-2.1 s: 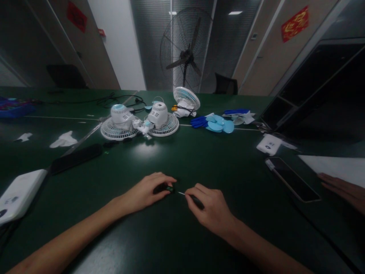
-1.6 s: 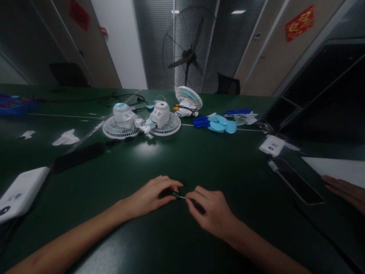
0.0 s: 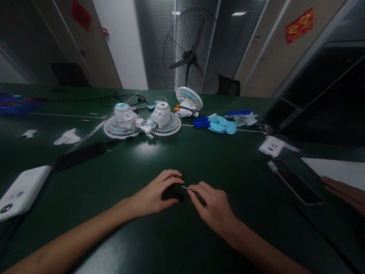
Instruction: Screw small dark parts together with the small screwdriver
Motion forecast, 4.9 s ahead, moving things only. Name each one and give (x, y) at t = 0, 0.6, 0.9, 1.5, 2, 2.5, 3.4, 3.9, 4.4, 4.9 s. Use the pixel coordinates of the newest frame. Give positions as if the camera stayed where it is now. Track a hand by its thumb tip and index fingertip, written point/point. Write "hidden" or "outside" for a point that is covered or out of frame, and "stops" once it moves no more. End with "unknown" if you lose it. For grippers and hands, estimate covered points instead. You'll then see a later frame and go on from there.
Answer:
small dark part with green insert: (173, 193) (157, 162) (135, 148) (136, 148) (136, 148) (136, 148) hidden hidden hidden hidden
small dark part with green insert: hidden hidden hidden hidden hidden hidden hidden (134, 149) (140, 151) (174, 189)
left hand: (177, 203)/(186, 184) (157, 165)/(162, 162) (138, 150)/(139, 145) (132, 145)/(134, 140) (134, 145)/(134, 141) (135, 145)/(135, 143) (135, 145)/(135, 145) (137, 147)/(136, 147) (142, 150)/(142, 150) (175, 190)/(180, 189)

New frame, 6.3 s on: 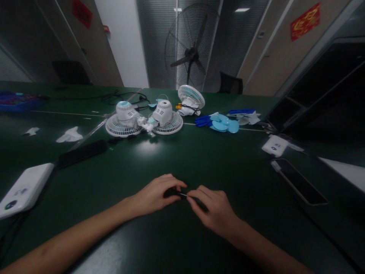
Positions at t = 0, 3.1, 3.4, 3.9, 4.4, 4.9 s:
small black-handled screwdriver: (196, 201) (198, 239) (198, 197) (196, 200) (199, 195) (199, 195)
small dark part with green insert: (175, 193) (164, 176) (171, 191) stops
left hand: (181, 200)/(188, 188) (168, 180)/(170, 177) (176, 198)/(179, 194) (178, 201)/(180, 196) (177, 201)/(184, 185) (176, 199)/(184, 183)
right hand: (192, 199)/(187, 197) (189, 225)/(182, 215) (194, 197)/(191, 197) (191, 200)/(189, 201) (193, 195)/(190, 196) (194, 193)/(191, 193)

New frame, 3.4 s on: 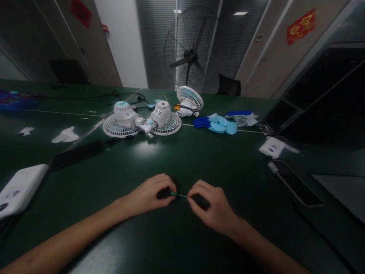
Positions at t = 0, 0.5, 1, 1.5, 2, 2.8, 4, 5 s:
small black-handled screwdriver: (196, 199) (194, 202) (197, 197) (197, 196) (203, 188) stops
small dark part with green insert: (168, 193) (170, 195) (171, 195) (171, 194) (171, 193) (137, 150) (136, 148) hidden
left hand: (173, 200)/(176, 196) (175, 203)/(177, 198) (174, 203)/(182, 187) (174, 201)/(182, 184) (175, 200)/(178, 193) (140, 152)/(141, 148) (132, 146)/(131, 145) (139, 149)/(140, 147)
right hand: (191, 199)/(189, 199) (189, 202)/(186, 203) (191, 197)/(188, 198) (191, 195)/(188, 195) (198, 185)/(195, 188) (198, 187)/(194, 189) stops

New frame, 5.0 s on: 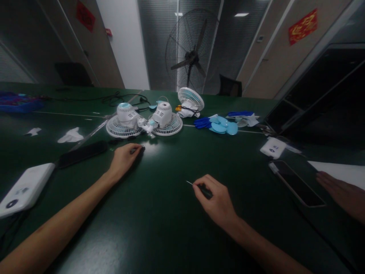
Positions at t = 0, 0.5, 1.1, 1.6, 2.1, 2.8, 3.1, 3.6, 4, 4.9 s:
small black-handled screwdriver: (202, 190) (202, 190) (202, 190) (202, 190) (201, 191) (195, 199) (194, 199) (194, 200) (193, 200) (194, 197)
small dark part with green insert: (140, 151) (140, 150) (141, 152) (142, 152) (154, 161) (170, 190) stops
left hand: (141, 149)/(142, 147) (143, 151)/(144, 149) (144, 153)/(146, 150) (144, 153)/(145, 150) (153, 166)/(160, 154) (174, 197)/(183, 179) (173, 197)/(183, 180) (173, 197)/(182, 182) (173, 197)/(182, 183) (174, 200)/(183, 185)
right hand: (197, 187)/(194, 189) (197, 187)/(193, 189) (197, 187)/(193, 189) (197, 187)/(193, 189) (196, 188)/(192, 190) (190, 198)/(187, 199) (190, 199)/(186, 198) (192, 202)/(186, 197) (189, 202)/(185, 198) (190, 198)/(187, 196)

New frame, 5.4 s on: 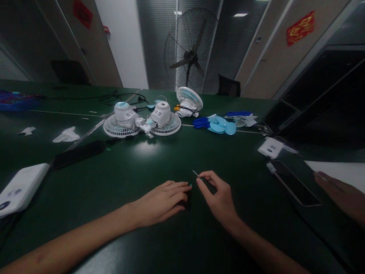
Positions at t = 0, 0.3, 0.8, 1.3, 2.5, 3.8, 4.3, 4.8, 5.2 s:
small black-handled screwdriver: (206, 183) (205, 182) (204, 184) (205, 185) (199, 187) (193, 199) (196, 198) (197, 194) (197, 194)
small dark part with green insert: (185, 199) (160, 166) (135, 151) (137, 152) hidden hidden hidden hidden hidden
small dark part with green insert: hidden hidden hidden hidden (145, 162) (168, 192) (171, 196) (179, 211) (150, 161)
left hand: (182, 210)/(187, 207) (159, 173)/(164, 169) (132, 149)/(136, 146) (134, 149)/(133, 149) (148, 165)/(150, 163) (173, 199)/(176, 195) (175, 203)/(178, 198) (182, 218)/(185, 213) (152, 163)/(153, 159)
right hand: (198, 179)/(198, 180) (198, 180)/(197, 180) (198, 181)/(196, 181) (198, 182)/(196, 182) (193, 188)/(191, 186) (188, 200)/(183, 197) (190, 197)/(186, 193) (192, 192)/(187, 190) (191, 193)/(187, 190)

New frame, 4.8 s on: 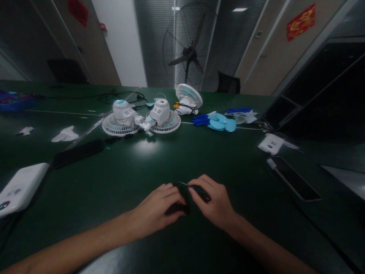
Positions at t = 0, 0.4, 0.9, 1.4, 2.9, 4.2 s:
small dark part with green insert: (180, 208) (150, 158) (131, 144) (131, 145) hidden hidden
small dark part with green insert: hidden hidden hidden hidden (161, 171) (173, 193)
left hand: (183, 215)/(186, 210) (153, 161)/(154, 157) (134, 146)/(134, 141) (133, 145)/(133, 144) (163, 174)/(166, 169) (173, 200)/(182, 195)

